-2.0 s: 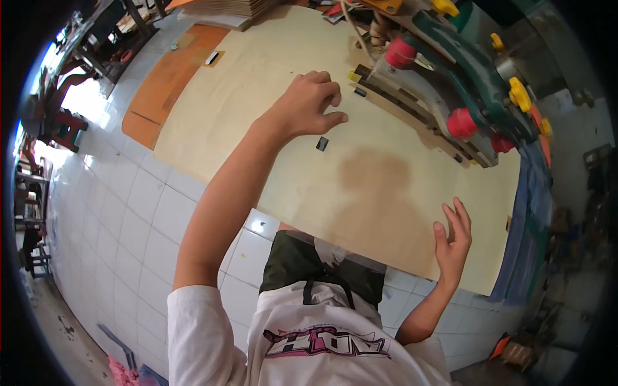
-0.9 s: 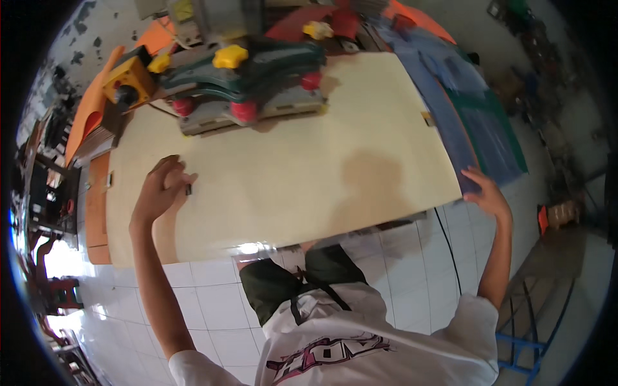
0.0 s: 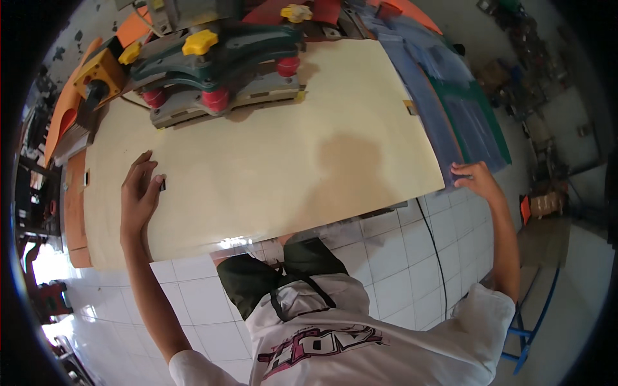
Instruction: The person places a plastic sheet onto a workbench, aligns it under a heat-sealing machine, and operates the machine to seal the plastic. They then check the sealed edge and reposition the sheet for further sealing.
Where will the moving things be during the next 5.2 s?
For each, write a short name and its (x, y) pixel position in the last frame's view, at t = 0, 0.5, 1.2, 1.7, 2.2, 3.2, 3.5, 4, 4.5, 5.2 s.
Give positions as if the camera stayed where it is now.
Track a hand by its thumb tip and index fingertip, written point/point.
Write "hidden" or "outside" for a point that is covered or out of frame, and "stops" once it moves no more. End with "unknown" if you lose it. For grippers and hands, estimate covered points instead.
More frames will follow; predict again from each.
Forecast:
right hand: (458, 186)/(454, 170) (458, 189)/(455, 171) (458, 186)/(458, 175) (459, 182)/(455, 169) (462, 170)/(458, 167) (474, 156)/(475, 154) (463, 181)/(461, 173) (458, 178)/(452, 160) (460, 172)/(451, 154) (457, 153)/(453, 151)

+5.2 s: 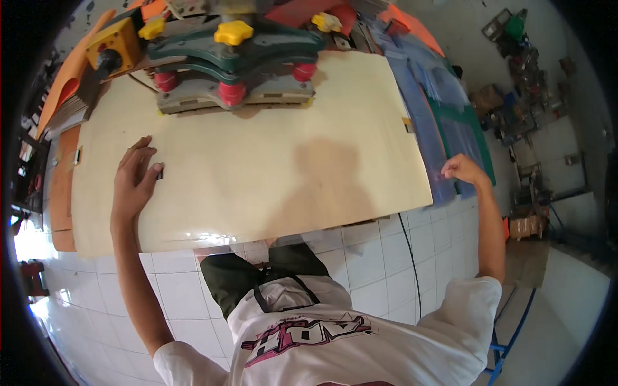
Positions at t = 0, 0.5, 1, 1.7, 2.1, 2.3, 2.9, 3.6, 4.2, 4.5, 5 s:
long clear plastic sheet: (425, 130) hidden hidden (287, 256) (276, 264) (266, 275) (253, 294) (251, 298) (254, 294) (261, 294) (268, 289)
left hand: (154, 165)/(152, 151) (159, 165)/(152, 153) (151, 167)/(146, 153) (263, 247)/(255, 220) (268, 273)/(271, 250) (260, 293)/(265, 272) (219, 326)/(227, 317) (182, 344)/(187, 336) (173, 349)/(176, 344) (166, 347)/(171, 343) (142, 338)/(145, 331)

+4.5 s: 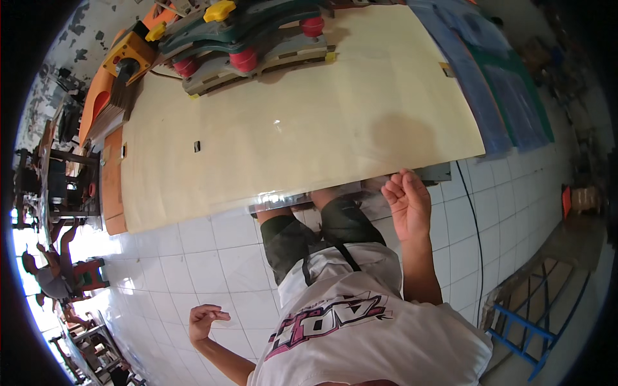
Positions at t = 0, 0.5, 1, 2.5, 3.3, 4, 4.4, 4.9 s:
long clear plastic sheet: (304, 256) (310, 251) (309, 238) (278, 233) (291, 208) (290, 214) (295, 209) (293, 235)
left hand: (214, 315)/(218, 310) (190, 306)/(193, 300) (189, 301)/(193, 292) (233, 272)/(219, 254) (250, 157)/(253, 156) (255, 182)/(255, 180) (249, 179)/(261, 183) (257, 205)/(267, 204)
right hand: (409, 178)/(403, 172) (425, 184)/(417, 175) (408, 202)/(387, 174) (306, 151)/(299, 187) (338, 136)/(327, 162) (306, 163)/(310, 201) (312, 161)/(306, 206) (312, 176)/(310, 171)

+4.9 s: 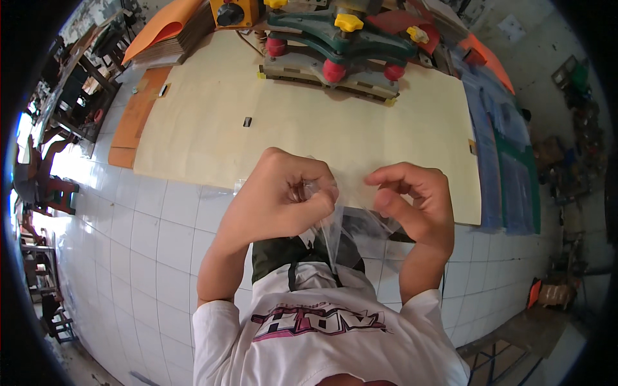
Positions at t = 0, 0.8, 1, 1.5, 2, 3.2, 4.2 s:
long clear plastic sheet: (338, 232) (310, 225) (322, 243) (318, 181) (319, 191) (323, 148) (319, 124)
left hand: (317, 195)/(323, 199) (330, 158)/(315, 162) (205, 155)/(193, 136) (115, 172)/(117, 165) (166, 169)/(175, 144) (156, 106)/(158, 115) (189, 88)/(182, 88)
right hand: (376, 190)/(371, 186) (356, 192)/(350, 186) (469, 192)/(463, 189) (530, 199)/(526, 197) (526, 203)/(522, 201) (512, 188)/(509, 190) (481, 156)/(479, 158)

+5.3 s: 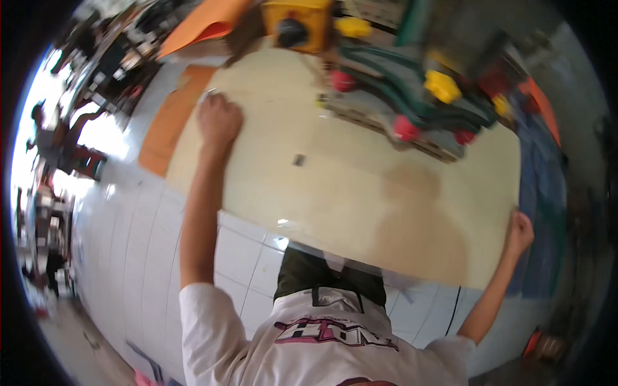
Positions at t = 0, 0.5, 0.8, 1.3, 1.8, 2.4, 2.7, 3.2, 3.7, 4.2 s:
long clear plastic sheet: (377, 164) (380, 166) (379, 164) (382, 160) (379, 144) (381, 144) (377, 145) (371, 145) (368, 146) (378, 149)
left hand: (239, 104)/(234, 104) (222, 105)/(213, 94) (223, 105)/(213, 94) (225, 104)/(213, 94) (263, 88)/(245, 73) (266, 87)/(241, 79) unknown
right hand: (518, 216)/(519, 217) (499, 221)/(506, 214) (492, 221)/(500, 211) (495, 223)/(504, 211) (488, 176)/(494, 161) (481, 175)/(490, 161) unknown

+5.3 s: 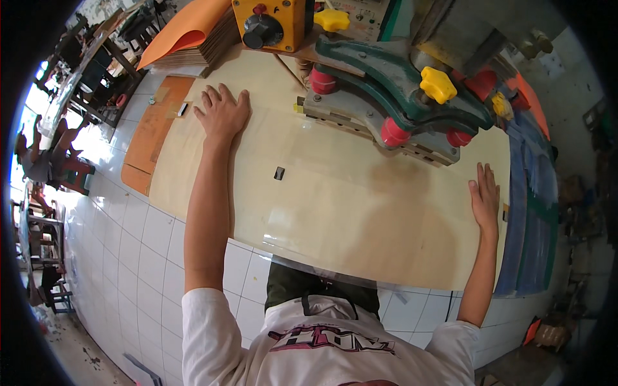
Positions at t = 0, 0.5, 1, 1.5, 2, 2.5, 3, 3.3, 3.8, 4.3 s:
long clear plastic sheet: hidden (371, 159) (362, 158) (361, 158) (364, 159) (372, 156) (373, 157) (356, 146) (364, 167) (367, 167)

